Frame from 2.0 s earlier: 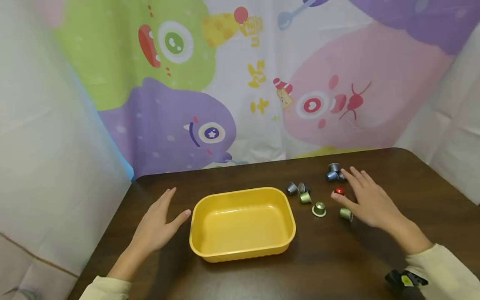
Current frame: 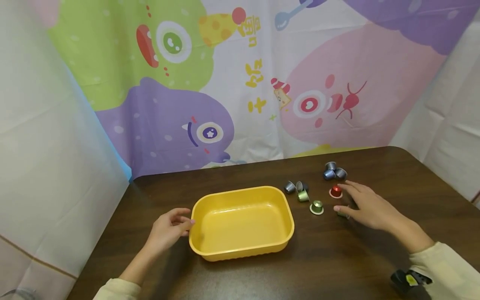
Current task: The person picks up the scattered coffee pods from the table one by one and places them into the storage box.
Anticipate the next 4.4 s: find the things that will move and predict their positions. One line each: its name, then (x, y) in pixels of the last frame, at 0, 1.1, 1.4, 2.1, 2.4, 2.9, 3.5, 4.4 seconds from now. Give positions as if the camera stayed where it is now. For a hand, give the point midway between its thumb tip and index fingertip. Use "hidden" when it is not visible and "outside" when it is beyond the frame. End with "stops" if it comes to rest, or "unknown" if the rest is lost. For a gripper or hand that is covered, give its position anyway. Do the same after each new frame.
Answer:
right hand: (327, 195) (328, 207) stops

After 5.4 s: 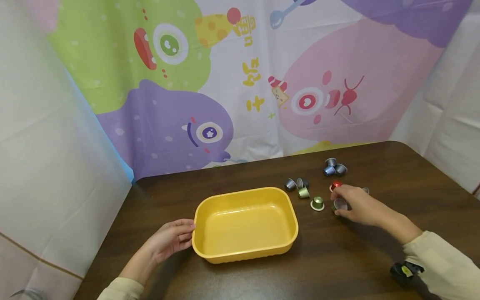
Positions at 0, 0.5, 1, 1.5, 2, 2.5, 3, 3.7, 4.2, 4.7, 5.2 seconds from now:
green coffee pod: (341, 204) (336, 201) (329, 200) (323, 198) (316, 196) (305, 194) (291, 192) (269, 195) (255, 197) (242, 197) (226, 207)
right hand: (326, 203) (321, 201) (316, 198) (310, 196) (303, 195) (292, 193) (280, 191) (260, 193) (246, 196) (235, 196) (222, 206)

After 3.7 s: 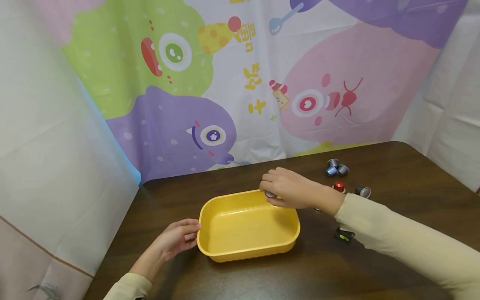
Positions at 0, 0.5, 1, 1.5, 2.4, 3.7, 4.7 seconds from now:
green coffee pod: (271, 194) (258, 196) (244, 197) (229, 207) (220, 217) stops
right hand: (262, 193) (248, 196) (238, 196) (225, 206) (217, 214) (213, 216) (226, 210)

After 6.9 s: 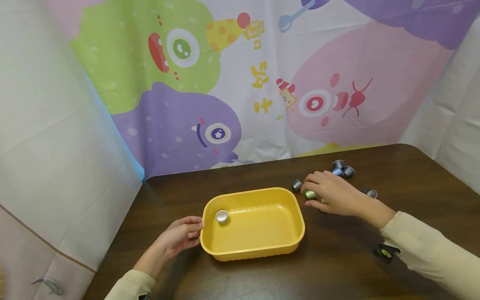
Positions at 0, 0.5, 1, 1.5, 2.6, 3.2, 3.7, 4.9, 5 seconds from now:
green coffee pod: (324, 201) (324, 201) (324, 201) (324, 201) (325, 204) (323, 203) (321, 202) (316, 194) (315, 193)
right hand: (298, 197) (304, 200) (309, 203) (313, 204) (313, 204) (313, 204) (310, 202) (306, 195) (305, 194)

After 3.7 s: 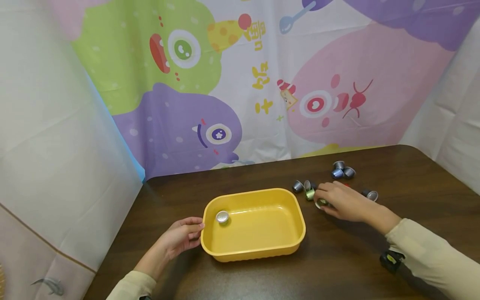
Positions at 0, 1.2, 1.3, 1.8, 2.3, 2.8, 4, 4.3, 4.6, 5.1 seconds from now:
green coffee pod: (322, 203) (317, 195) (316, 194) (310, 190) (301, 188) (292, 187) (276, 193) (268, 194) (263, 196) (246, 203)
right hand: (311, 202) (307, 195) (306, 194) (300, 191) (294, 190) (285, 189) (270, 193) (263, 195) (257, 196) (242, 202)

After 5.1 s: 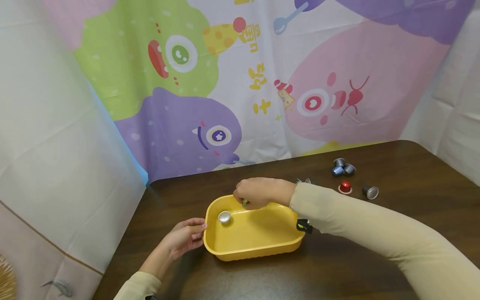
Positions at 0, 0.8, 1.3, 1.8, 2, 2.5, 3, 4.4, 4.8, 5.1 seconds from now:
green coffee pod: (246, 203) (237, 214) (235, 215) (235, 216) (237, 219) (238, 219) (234, 216) stops
right hand: (243, 201) (236, 213) (234, 215) (234, 214) (234, 213) (233, 212) (233, 210) (253, 199) (267, 191) (279, 186)

